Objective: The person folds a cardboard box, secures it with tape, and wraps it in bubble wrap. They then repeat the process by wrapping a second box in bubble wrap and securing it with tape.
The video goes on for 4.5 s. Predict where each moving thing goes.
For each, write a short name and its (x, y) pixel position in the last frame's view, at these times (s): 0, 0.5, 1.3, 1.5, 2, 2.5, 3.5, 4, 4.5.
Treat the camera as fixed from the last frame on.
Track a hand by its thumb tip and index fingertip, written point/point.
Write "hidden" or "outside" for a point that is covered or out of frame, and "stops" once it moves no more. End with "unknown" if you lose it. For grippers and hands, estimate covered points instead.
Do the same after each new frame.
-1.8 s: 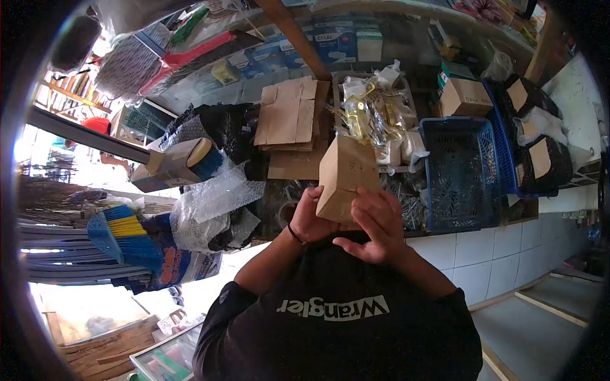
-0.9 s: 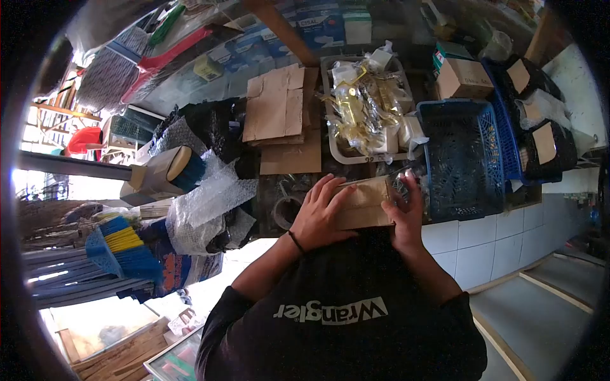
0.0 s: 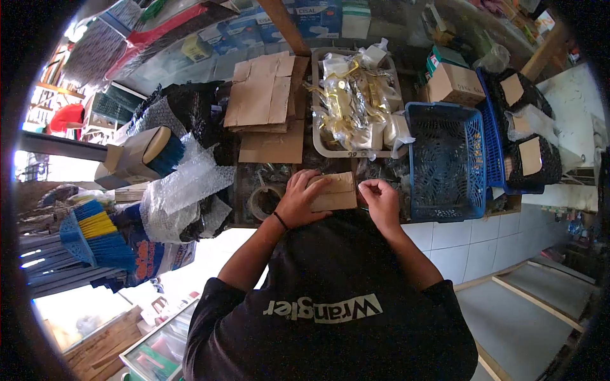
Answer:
right hand: (362, 186)/(363, 186) (356, 184)/(359, 185) (355, 186)/(359, 186) (355, 187)/(362, 188) (355, 186)/(369, 179) (353, 198)/(362, 195) (358, 185)/(358, 188) (357, 183)/(359, 190) (352, 196)/(356, 192)

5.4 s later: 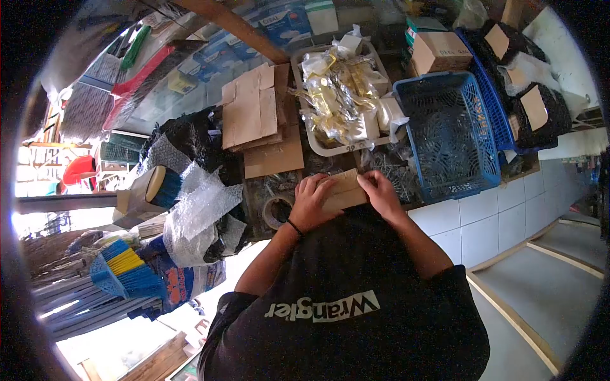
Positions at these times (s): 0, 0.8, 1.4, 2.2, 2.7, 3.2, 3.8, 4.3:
small brown cardboard box: (340, 191) (341, 190) (328, 185) (318, 187) (330, 188) (337, 182) (349, 191) (349, 183)
left hand: (339, 213)/(334, 179) (336, 210)/(338, 175) (323, 204)/(310, 166) (283, 180)/(314, 169) (295, 178)/(324, 170) (298, 176)/(331, 170) (283, 171)/(308, 180) (278, 223)/(284, 237)
right hand: (359, 183)/(362, 180) (360, 185)/(363, 178) (373, 179)/(373, 172) (344, 197)/(345, 166) (347, 187)/(355, 153) (378, 177)/(385, 146) (367, 188)/(360, 155) (361, 177)/(369, 160)

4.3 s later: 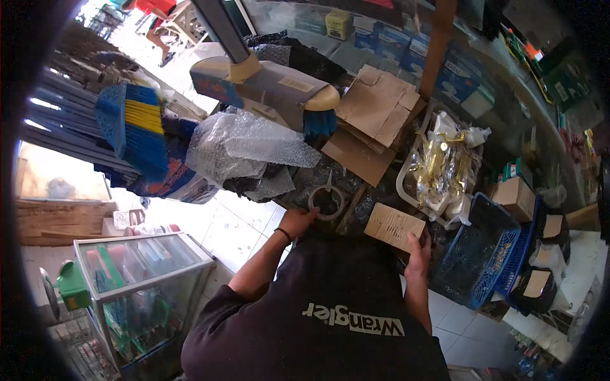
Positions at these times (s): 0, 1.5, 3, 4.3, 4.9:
roll of clear tape: (326, 202) (374, 255) (255, 268) (209, 263) (234, 275)
black-handled scissors: (329, 185) (329, 185) (329, 185) (331, 194) (295, 259)
left hand: (319, 210)/(309, 223) (378, 240)/(379, 226) (267, 244)/(267, 239) (220, 239)/(221, 235) (247, 255)/(250, 253)
right hand: (414, 234)/(422, 226) (385, 228)/(380, 217) (277, 256)/(275, 247) (323, 208)/(336, 203) (274, 269)/(291, 251)

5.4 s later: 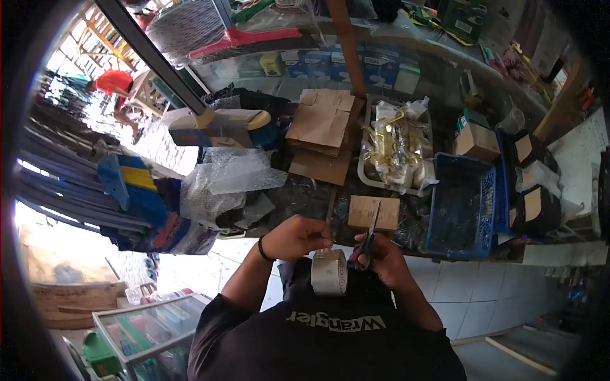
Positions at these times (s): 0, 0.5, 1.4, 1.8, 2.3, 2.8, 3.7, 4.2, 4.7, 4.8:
roll of clear tape: (329, 272) (347, 258) (289, 240) (282, 242) (284, 240) (285, 243) stops
black-handled scissors: (369, 238) (378, 246) (290, 230) (347, 244) (331, 232) stops
left hand: (329, 244)/(327, 242) (350, 229)/(347, 228) (303, 205)/(302, 205) (298, 209)/(297, 208) (300, 206)/(300, 205) (302, 209)/(303, 207) (304, 214)/(305, 211) stops
right hand: (359, 258)/(357, 238) (362, 274)/(364, 249) (299, 265)/(313, 237) (372, 286)/(369, 244) (362, 267)/(361, 232) (356, 259)/(352, 225) (356, 263)/(351, 228) (356, 259)/(353, 228) (361, 249)/(355, 227) (357, 255)/(355, 228)

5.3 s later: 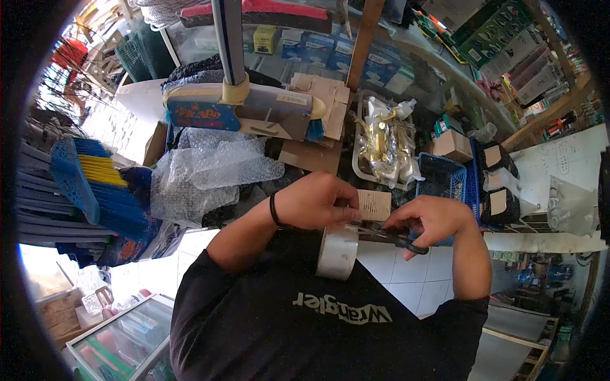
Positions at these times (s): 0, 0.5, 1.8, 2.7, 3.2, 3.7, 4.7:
roll of clear tape: (337, 252) (338, 255) (340, 258) (333, 252) (294, 239) (260, 237) (284, 227)
black-handled scissors: (395, 239) (386, 240) (385, 239) (402, 241) (337, 214) (304, 187) (296, 187)
left hand: (356, 219)/(352, 213) (356, 221)/(352, 213) (364, 226)/(357, 219) (354, 200)/(349, 217) (274, 188)/(291, 205) (214, 203)/(243, 213) (249, 179)/(268, 188)
right hand: (408, 260)/(386, 227) (399, 263)/(380, 230) (396, 259)/(378, 232) (422, 252)/(402, 228) (338, 232)/(334, 219) (302, 208)/(307, 195) (294, 243)/(299, 239)

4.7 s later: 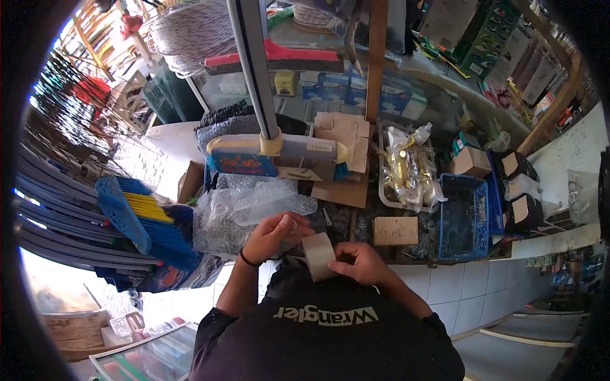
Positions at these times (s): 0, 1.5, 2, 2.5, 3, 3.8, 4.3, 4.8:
roll of clear tape: (319, 256) (337, 232) stops
left hand: (288, 215)/(304, 223) (369, 311)/(366, 300) (400, 291)/(399, 283) (388, 245)/(389, 235) (394, 245)/(397, 220) (396, 243)/(398, 219) (395, 247)/(398, 219) (397, 241)/(397, 214)
right hand: (329, 269)/(334, 265) (436, 293)/(433, 293) (409, 318)/(406, 317) (427, 272)/(424, 273) (426, 264)/(423, 261) (420, 234)/(420, 225) (427, 229)/(423, 223) (429, 242)/(443, 233)

